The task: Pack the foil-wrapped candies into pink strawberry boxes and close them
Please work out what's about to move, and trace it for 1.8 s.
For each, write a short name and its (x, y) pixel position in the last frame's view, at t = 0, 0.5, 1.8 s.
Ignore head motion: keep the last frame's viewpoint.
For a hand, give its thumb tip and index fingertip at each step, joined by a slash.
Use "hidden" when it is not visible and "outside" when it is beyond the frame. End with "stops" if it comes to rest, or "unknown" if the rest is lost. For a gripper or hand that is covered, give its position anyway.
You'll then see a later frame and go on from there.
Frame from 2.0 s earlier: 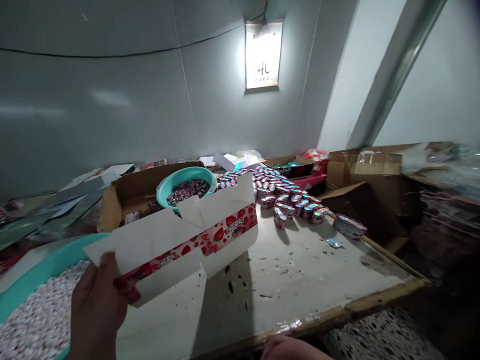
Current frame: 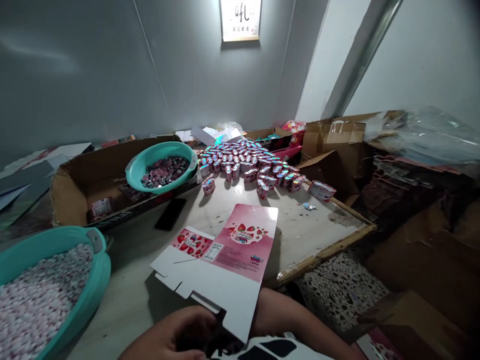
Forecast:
left hand: (207, 358)/(215, 330) (217, 350)/(218, 351) (218, 352)/(225, 349)

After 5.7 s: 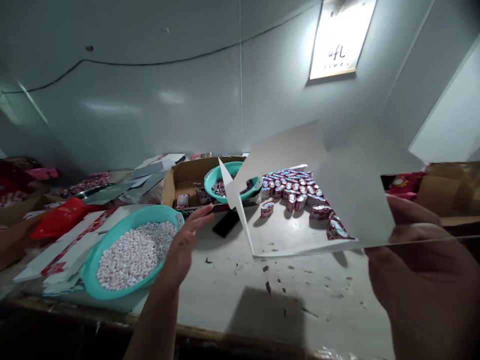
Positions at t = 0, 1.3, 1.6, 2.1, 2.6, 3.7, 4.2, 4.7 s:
pink strawberry box: (315, 195) (280, 280) (272, 286) (266, 286) (265, 284) (263, 295) (261, 292) (271, 289)
left hand: (189, 231)/(207, 217) (254, 294)/(241, 247) (251, 292)/(265, 267) (261, 288)/(262, 283) (254, 267)/(241, 236) (249, 277)/(263, 285) (265, 318)/(275, 330) unknown
right hand: (344, 235)/(375, 240) (294, 285)/(306, 259) (302, 295)/(294, 271) (296, 306)/(282, 296) (298, 290)/(285, 277) (286, 284)/(282, 250) (274, 281)/(276, 251) (289, 272)/(299, 255)

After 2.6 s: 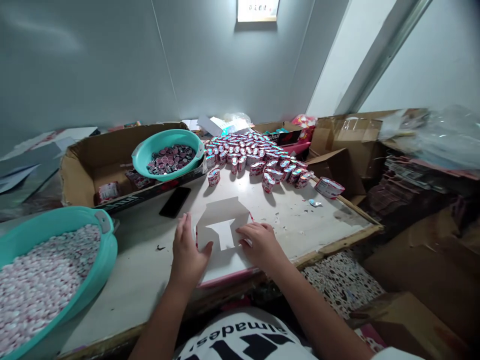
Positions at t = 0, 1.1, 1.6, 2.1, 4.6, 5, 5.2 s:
pink strawberry box: (223, 244) (224, 253) (222, 251) (231, 245) (231, 228) stops
pair of foil-wrapped candies: (271, 179) (271, 179) (271, 179) (271, 179) (270, 175) (264, 187) (265, 196)
left hand: (207, 238)/(189, 214) (202, 250)/(216, 251) (220, 281)/(229, 286) unknown
right hand: (246, 241)/(235, 235) (236, 240)/(230, 214) (227, 243)/(225, 216) (238, 229)/(244, 212) (265, 184)/(272, 163) (267, 196)/(264, 182) (262, 201)/(266, 189)

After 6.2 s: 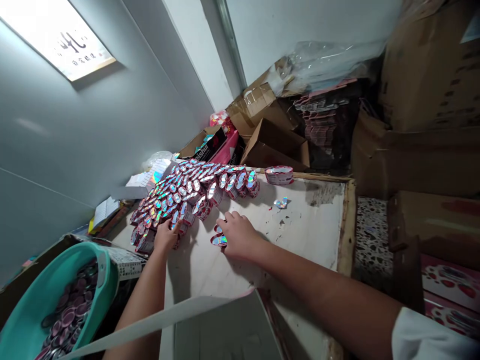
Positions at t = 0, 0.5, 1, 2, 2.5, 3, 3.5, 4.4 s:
pink strawberry box: (217, 332) (217, 332) (217, 332) (217, 332) (217, 332) (217, 332) (217, 332) outside
pair of foil-wrapped candies: (220, 238) (219, 237) (233, 237) (282, 258) (286, 261) (296, 279) (297, 288) (328, 306)
pair of foil-wrapped candies: (176, 224) (175, 234) (167, 312) outside outside outside (211, 331) outside
left hand: (179, 219)/(173, 220) (176, 231)/(171, 232) (176, 309)/(169, 312) outside outside outside (219, 356)/(220, 299) outside
right hand: (224, 246)/(219, 228) (223, 246)/(218, 228) (236, 250)/(231, 230) (285, 275)/(276, 247) (290, 281)/(277, 250) (300, 303)/(280, 268) (313, 313)/(282, 275) outside/(303, 279)

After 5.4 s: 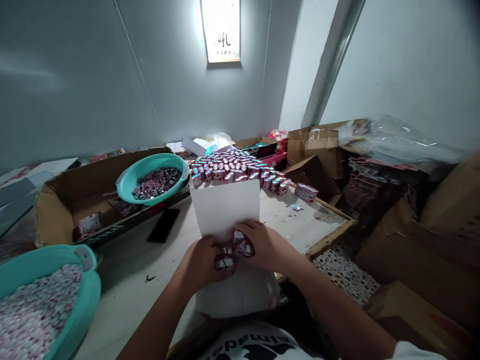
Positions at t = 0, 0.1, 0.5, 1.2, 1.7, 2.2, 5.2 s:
pair of foil-wrapped candies: (243, 244) (245, 245) (245, 252) (244, 257) (253, 245) stops
pair of foil-wrapped candies: (224, 258) (225, 259) (227, 256) (227, 258) (228, 246) stops
bunch of foil-wrapped candies: hidden hidden hidden hidden (218, 167) (221, 165) (185, 240)
left hand: (226, 276)/(226, 259) (224, 274)/(222, 262) (229, 273)/(220, 258) (228, 271)/(230, 250) (200, 221)/(198, 228) (236, 170)/(227, 160) (191, 247)/(191, 236)
right hand: (245, 258)/(234, 229) (246, 260)/(236, 232) (250, 268)/(239, 239) (252, 263)/(240, 243) (298, 196)/(303, 189) (258, 173)/(266, 166) unknown

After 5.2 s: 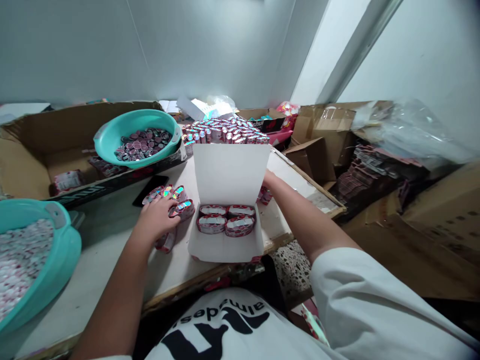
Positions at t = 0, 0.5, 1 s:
left hand: (176, 215)/(178, 204) (183, 217)/(172, 195) (180, 215)/(182, 198)

